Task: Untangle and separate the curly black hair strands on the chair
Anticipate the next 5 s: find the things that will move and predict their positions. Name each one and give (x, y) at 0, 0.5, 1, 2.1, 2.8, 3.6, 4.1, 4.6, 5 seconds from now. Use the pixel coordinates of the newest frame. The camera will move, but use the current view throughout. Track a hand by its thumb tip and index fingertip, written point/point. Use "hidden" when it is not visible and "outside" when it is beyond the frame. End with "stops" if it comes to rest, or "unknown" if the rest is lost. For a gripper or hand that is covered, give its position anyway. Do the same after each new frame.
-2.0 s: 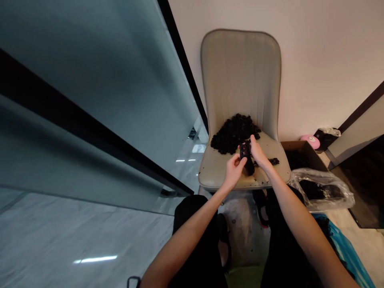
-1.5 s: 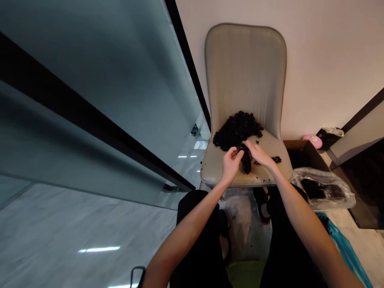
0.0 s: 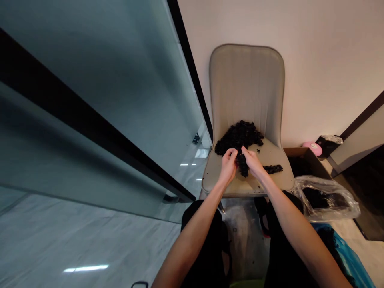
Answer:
curly black hair strand: (242, 163) (241, 164) (240, 160) (249, 164) (250, 159) (248, 155) (247, 157) (248, 158) (251, 156)
left hand: (237, 149)/(236, 153) (234, 150)/(235, 152) (239, 154)/(239, 152) (231, 159)/(231, 159) (231, 136)/(231, 136) (246, 149)/(244, 150) (246, 149)/(245, 151) (252, 147)/(244, 152) (253, 142)/(248, 150)
right hand: (240, 145)/(242, 157) (241, 145)/(246, 158) (242, 144)/(238, 157) (242, 149)/(243, 162) (248, 150)/(250, 151) (249, 144)/(248, 155) (246, 141)/(249, 154) (247, 142)/(247, 156) (254, 139)/(252, 151)

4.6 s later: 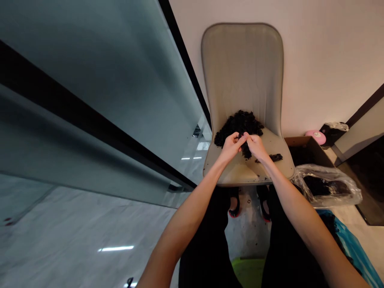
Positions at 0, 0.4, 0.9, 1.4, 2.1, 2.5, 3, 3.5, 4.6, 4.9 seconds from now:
left hand: (249, 136)/(241, 142) (250, 131)/(245, 139) (251, 130)/(247, 139) (245, 132)/(244, 134) (244, 136)/(247, 136) (247, 138)/(246, 136) (253, 142)/(249, 142) (233, 132)/(232, 135) (245, 135)/(244, 143) (251, 134)/(245, 140)
right hand: (243, 131)/(245, 146) (251, 128)/(250, 141) (253, 129)/(251, 140) (247, 130)/(251, 142) (252, 133)/(257, 145) (251, 132)/(251, 140) (245, 134)/(250, 147) (246, 134)/(246, 148) (247, 134)/(252, 139) (251, 128)/(251, 138)

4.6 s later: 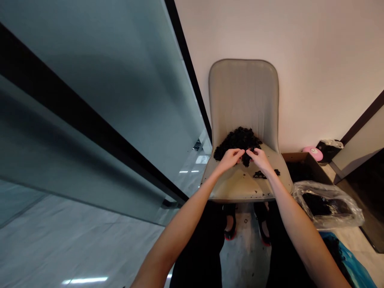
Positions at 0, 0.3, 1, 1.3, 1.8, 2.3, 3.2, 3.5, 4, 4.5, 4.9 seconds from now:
left hand: (244, 150)/(242, 158) (249, 150)/(243, 155) (250, 143)/(247, 151) (248, 142)/(247, 147) (253, 145)/(248, 155) (253, 152)/(247, 160) (248, 149)/(244, 155) (244, 147)/(241, 153) (243, 144)/(240, 153) (248, 150)/(246, 151) (240, 143)/(242, 146)
right hand: (245, 150)/(250, 154) (250, 144)/(249, 154) (248, 145)/(248, 156) (246, 146)/(246, 156) (252, 145)/(252, 157) (249, 148)/(250, 159) (246, 145)/(244, 155) stops

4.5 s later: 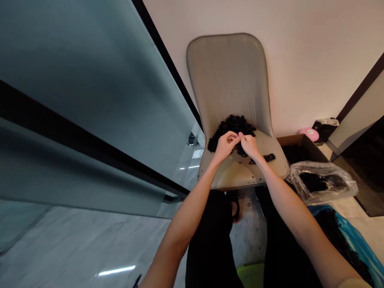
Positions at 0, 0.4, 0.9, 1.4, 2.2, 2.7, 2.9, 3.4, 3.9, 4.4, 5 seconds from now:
left hand: (239, 137)/(238, 139) (231, 131)/(233, 134) (237, 138)/(235, 137) (234, 135)/(232, 144) (230, 134)/(230, 133) (237, 143)/(235, 140) (224, 143)/(225, 142) (218, 141)/(220, 138) (224, 145)/(225, 144) (238, 144)/(236, 142) (236, 138)/(235, 141)
right hand: (238, 132)/(242, 144) (239, 131)/(239, 143) (234, 130)/(235, 144) (232, 131)/(237, 144) (236, 134)/(234, 140) (238, 139)/(239, 144) (236, 147)/(238, 149) (237, 155)/(240, 157) (239, 145)/(238, 144) (239, 141)/(240, 144) (235, 133)/(238, 146)

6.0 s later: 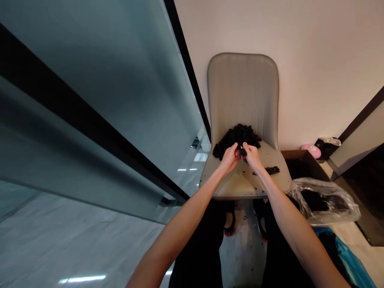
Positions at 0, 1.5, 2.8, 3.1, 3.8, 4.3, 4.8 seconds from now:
curly black hair strand: (242, 151) (245, 153) (249, 156) stops
left hand: (239, 142)/(237, 152) (243, 144)/(240, 152) (239, 147)/(239, 144) (222, 145)/(222, 143) (225, 147)/(228, 147) (222, 150)/(225, 149) (224, 147)/(226, 147)
right hand: (243, 140)/(242, 152) (244, 143)/(246, 154) (246, 145)/(244, 151) (246, 151)/(245, 157) (245, 154)/(247, 160) (246, 150)/(243, 158) (247, 146)/(243, 154)

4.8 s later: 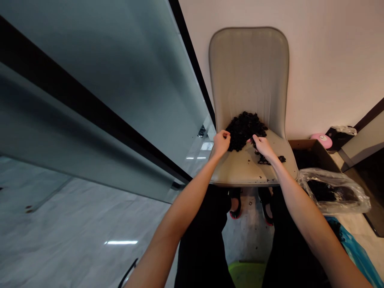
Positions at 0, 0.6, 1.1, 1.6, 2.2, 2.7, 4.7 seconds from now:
left hand: (229, 135)/(231, 135) (256, 138)/(253, 139) (256, 135)/(253, 140) (255, 133)/(251, 143) (252, 133)/(249, 141) (249, 137)/(246, 143) (233, 136)/(235, 137)
right hand: (252, 135)/(248, 143) (257, 127)/(254, 139) (254, 130)/(258, 143) (251, 131)/(254, 143) (252, 128)/(254, 141) (254, 130)/(255, 142) (251, 141)/(251, 149)

